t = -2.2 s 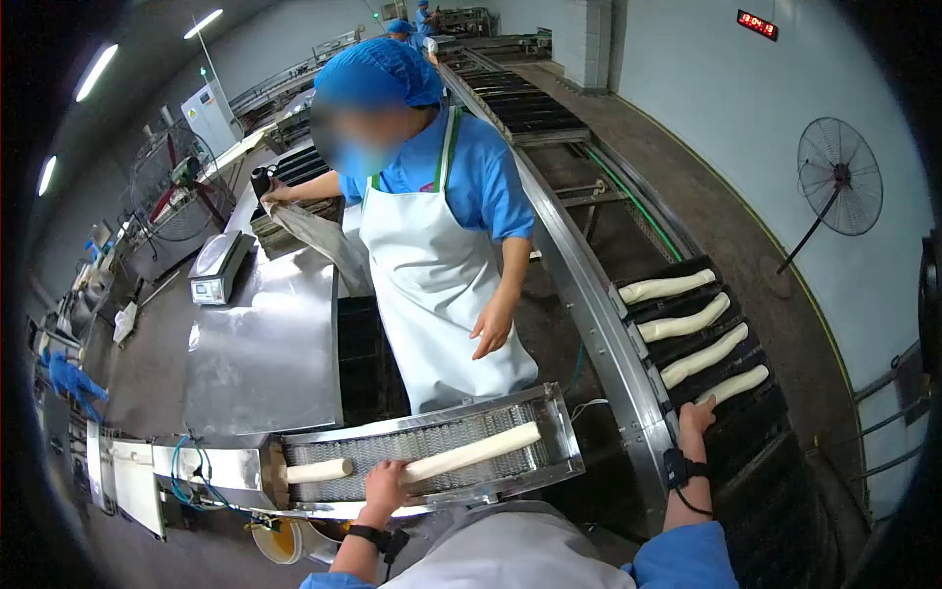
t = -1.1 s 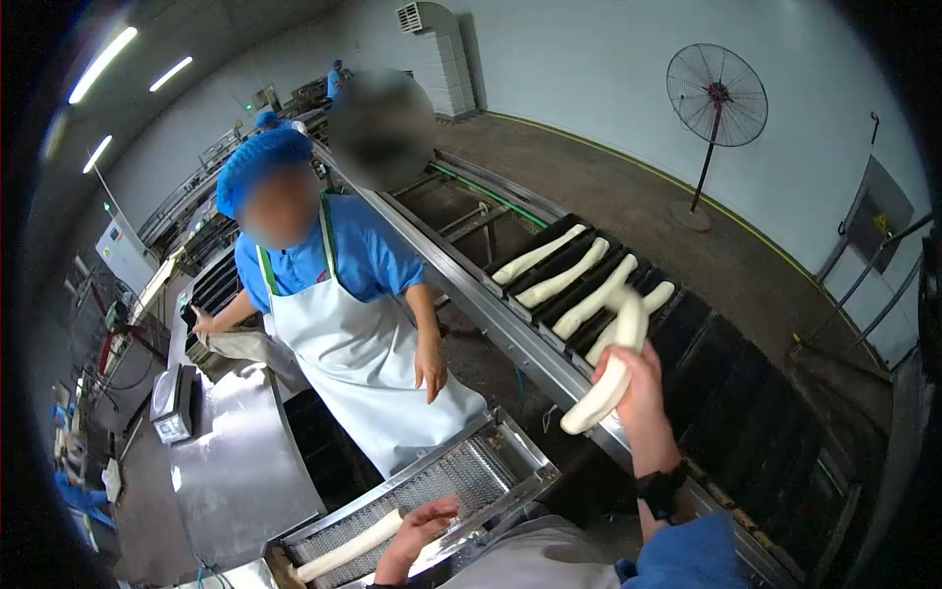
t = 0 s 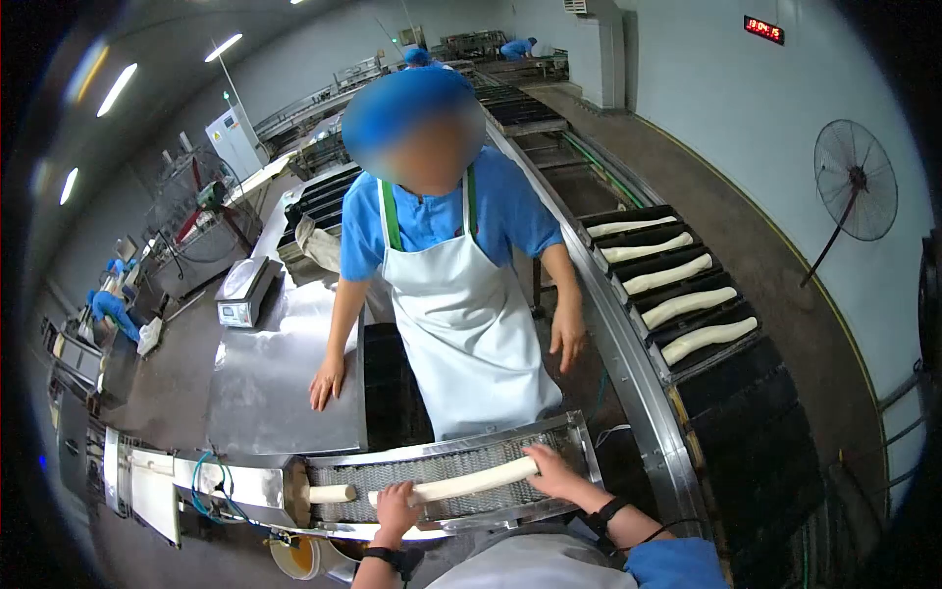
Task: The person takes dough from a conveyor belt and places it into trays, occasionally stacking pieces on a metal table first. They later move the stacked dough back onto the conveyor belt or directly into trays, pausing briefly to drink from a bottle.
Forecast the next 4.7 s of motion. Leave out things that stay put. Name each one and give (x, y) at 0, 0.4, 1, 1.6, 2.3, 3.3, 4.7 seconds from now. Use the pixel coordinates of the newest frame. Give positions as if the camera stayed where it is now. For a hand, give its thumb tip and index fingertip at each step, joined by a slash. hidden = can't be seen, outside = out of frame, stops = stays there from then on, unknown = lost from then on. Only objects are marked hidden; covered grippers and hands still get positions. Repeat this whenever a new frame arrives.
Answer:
long white dough log: (461, 484) (470, 512) (473, 518) (464, 517) (424, 514) (493, 516) (839, 509)
long white dough log: (331, 493) (331, 493) (331, 493) (331, 493) (401, 502) (479, 501) (836, 491)
left hand: (418, 505)/(411, 483) (451, 521)/(447, 509) (431, 530)/(431, 519) (432, 526)/(431, 518) (381, 516)/(384, 505) (458, 539)/(461, 516) (681, 486)/(697, 455)
right hand: (528, 477)/(524, 450) (547, 500)/(542, 488) (567, 510)/(565, 498) (565, 510)/(563, 499) (519, 495)/(509, 482) (566, 523)/(566, 502) (762, 514)/(756, 503)

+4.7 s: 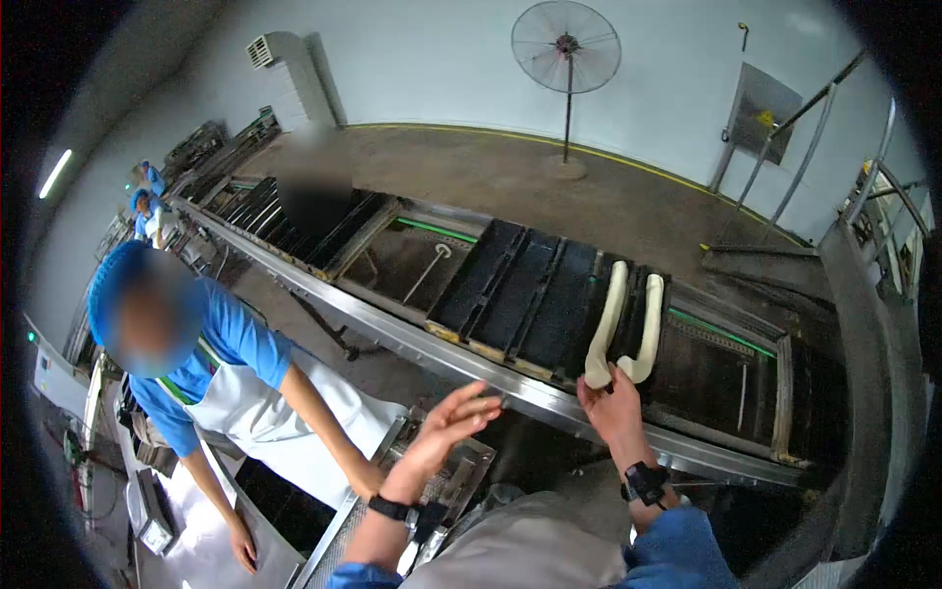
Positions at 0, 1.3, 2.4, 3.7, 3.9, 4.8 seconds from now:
long white dough log: (649, 327) (499, 329) (449, 331) stops
long white dough log: (606, 324) (440, 306) stops
long white dough log: hidden outside (329, 562) (337, 291) (326, 286) (163, 367)
left hand: (481, 420)/(484, 383) (357, 566)/(334, 553) (371, 588)/outside outside outside (377, 587)/(359, 579)
right hand: (622, 368)/(608, 364) (506, 357)/(507, 334) (489, 429)/(484, 403) (418, 315)/(419, 303) (410, 318)/(408, 307) (557, 469)/(561, 466)

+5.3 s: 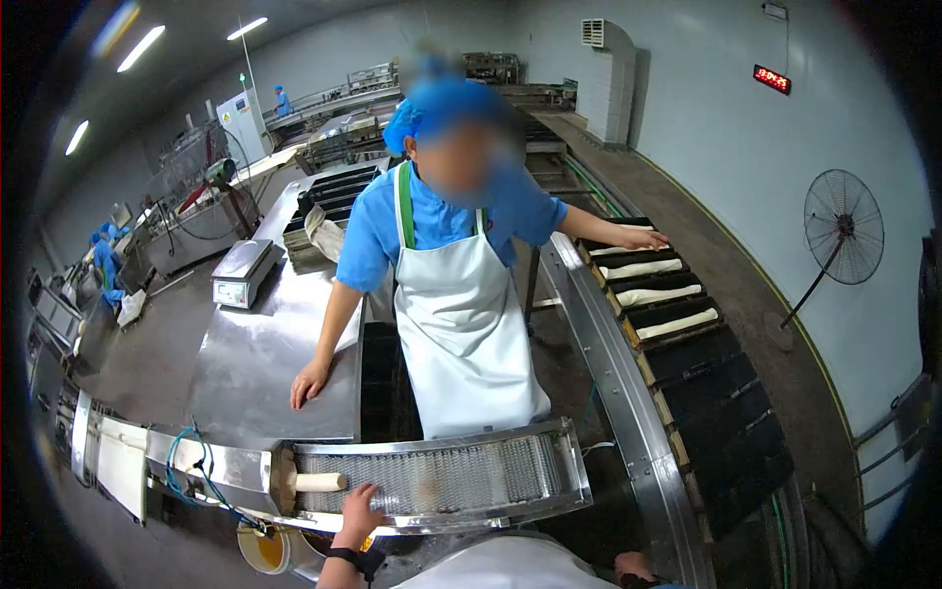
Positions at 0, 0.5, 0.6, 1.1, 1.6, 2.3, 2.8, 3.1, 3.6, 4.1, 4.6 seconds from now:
long white dough log: (319, 482) (331, 482) (337, 482) (354, 484) (379, 494) (436, 507) (449, 507) (450, 505) (451, 504) (452, 504) (439, 503)
long white dough log: hidden hidden hidden hidden hidden (325, 482) (325, 482) (325, 482) (325, 482) (325, 482) (419, 476)
left hand: (380, 511)/(374, 487) (365, 502)/(357, 475) (362, 499)/(356, 474) (415, 504)/(414, 483) (414, 511)/(411, 489) (447, 518)/(446, 497) (420, 529)/(407, 513) (422, 526)/(410, 513) (421, 525)/(411, 513) (421, 526)/(410, 514) (384, 512)/(382, 504)
right hand: (615, 554)/(612, 558) (611, 547)/(610, 550) (613, 549)/(611, 552) (605, 556)/(605, 559) (614, 545)/(610, 551) (509, 492)/(507, 476) (533, 513)/(532, 498) (533, 512)/(536, 497) (530, 511)/(535, 497) (529, 512)/(535, 497) (514, 501)/(512, 487)

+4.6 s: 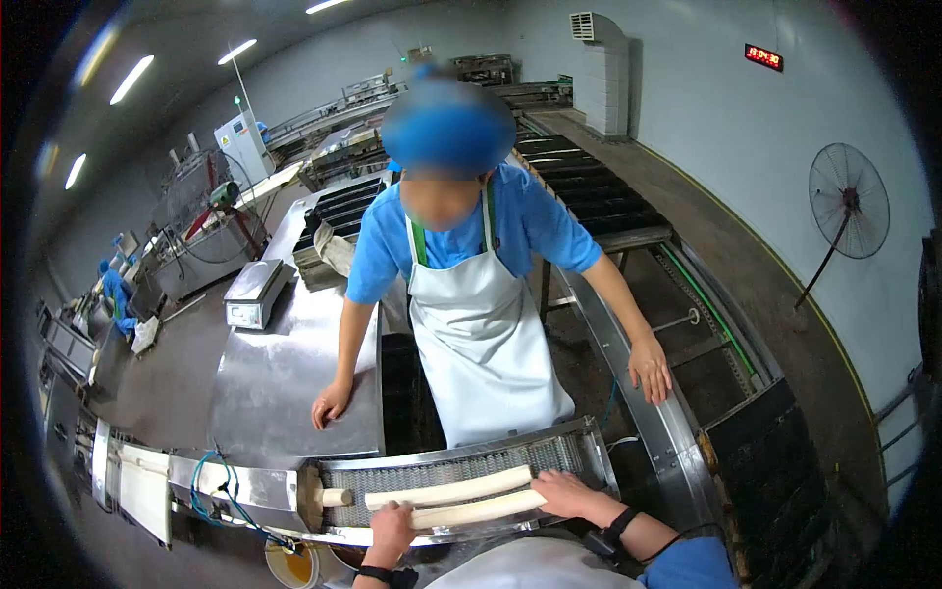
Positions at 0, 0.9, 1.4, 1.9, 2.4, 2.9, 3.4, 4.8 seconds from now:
long white dough log: (468, 512) (515, 503) (580, 506) (778, 451) (773, 430) (776, 394) (732, 329) (732, 329)
long white dough log: (449, 490) (522, 484) (602, 495) (784, 427) (755, 402) (729, 381) (752, 371) (716, 307)
left hand: (413, 524)/(410, 516) (460, 527)/(461, 514) (523, 502)/(526, 497) (696, 471)/(714, 433) (466, 516)/(466, 500) (442, 533)/(441, 518) (449, 533)/(446, 517) (431, 533)/(431, 526)
right hand: (542, 505)/(540, 491) (574, 502)/(566, 488) (618, 526)/(609, 521) (730, 475)/(730, 462) (719, 415)/(725, 411) (725, 415)/(736, 414) (702, 389)/(706, 384) (675, 442)/(696, 411)

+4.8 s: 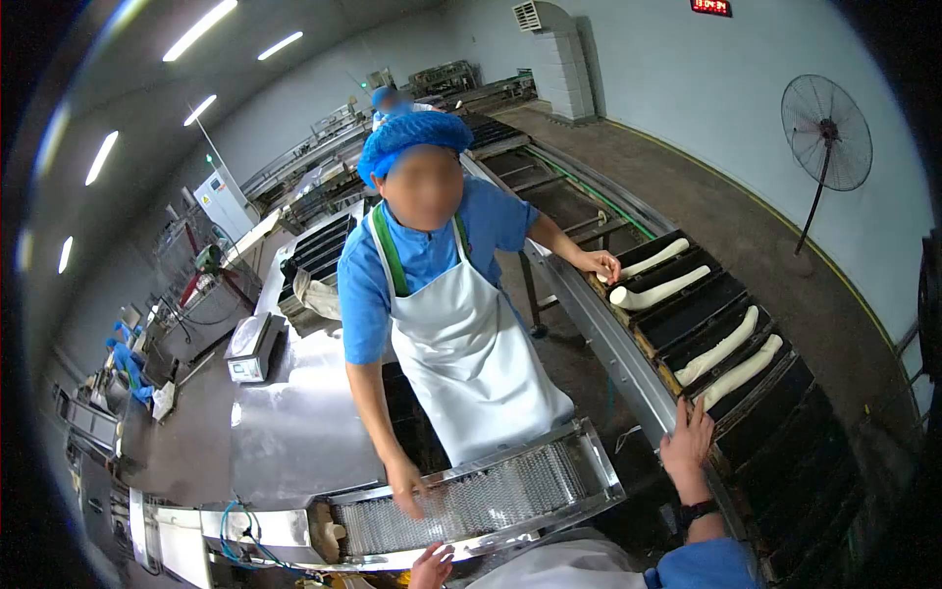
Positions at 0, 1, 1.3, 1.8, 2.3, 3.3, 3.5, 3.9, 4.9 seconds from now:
long white dough log: hidden hidden hidden hidden hidden (362, 529) (370, 531) (380, 536) (425, 543)
left hand: (437, 553)/(439, 546) (428, 543)/(427, 538) (425, 546)/(425, 540) (429, 547)/(428, 541) (424, 544)/(431, 537) (386, 526)/(376, 518) (412, 530)/(400, 518) (423, 545)/(422, 529) (414, 555)/(407, 534)
right hand: (668, 436)/(687, 400) (644, 499)/(647, 485) (640, 502)/(645, 489) (637, 504)/(638, 494) (619, 506)/(624, 495) (644, 491)/(652, 481) (636, 495)/(642, 485) (629, 499)/(633, 491) (487, 525)/(488, 511)

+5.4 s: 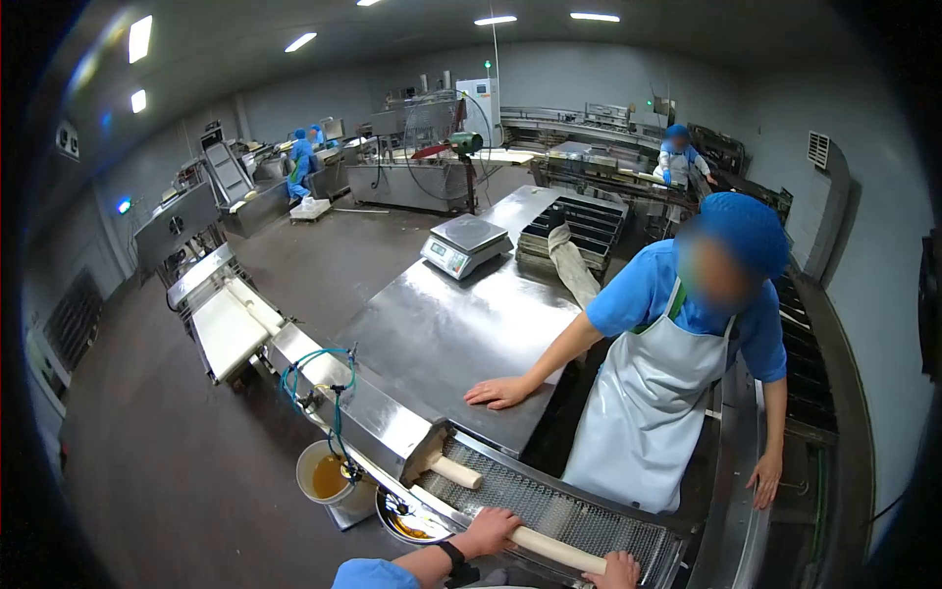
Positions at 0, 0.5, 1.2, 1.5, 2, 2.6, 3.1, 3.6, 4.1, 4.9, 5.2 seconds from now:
long white dough log: (545, 546) (575, 561) (578, 563) (579, 561) (574, 559) (560, 552) (596, 565) (623, 577) (559, 567) (554, 562) (576, 568)
long white dough log: (455, 471) (455, 471) (455, 471) (455, 471) (455, 471) (571, 534) (613, 547) (645, 557) (573, 550) (560, 554) (581, 562)
long white dough log: hidden hidden hidden hidden (477, 470) (477, 470) (477, 470) (477, 470) (477, 470) (569, 500) (594, 506)
left hand: (514, 545)/(521, 524) (530, 559)/(539, 544) (521, 551)/(529, 530) (529, 555)/(543, 547) (528, 556)/(537, 543) (518, 534)/(526, 524) (550, 554)/(559, 542) (577, 569)/(586, 561) (502, 558)/(518, 547) (507, 535)/(514, 530) (531, 546)/(537, 541)
right hand: (589, 574)/(607, 560) outside/(633, 585) outside/(629, 585) outside/(635, 582) outside/(633, 581) (613, 573)/(614, 559) (641, 585)/(647, 570) outside/(673, 586) (615, 588)/(617, 569) (607, 585)/(604, 568) outside/(626, 573)

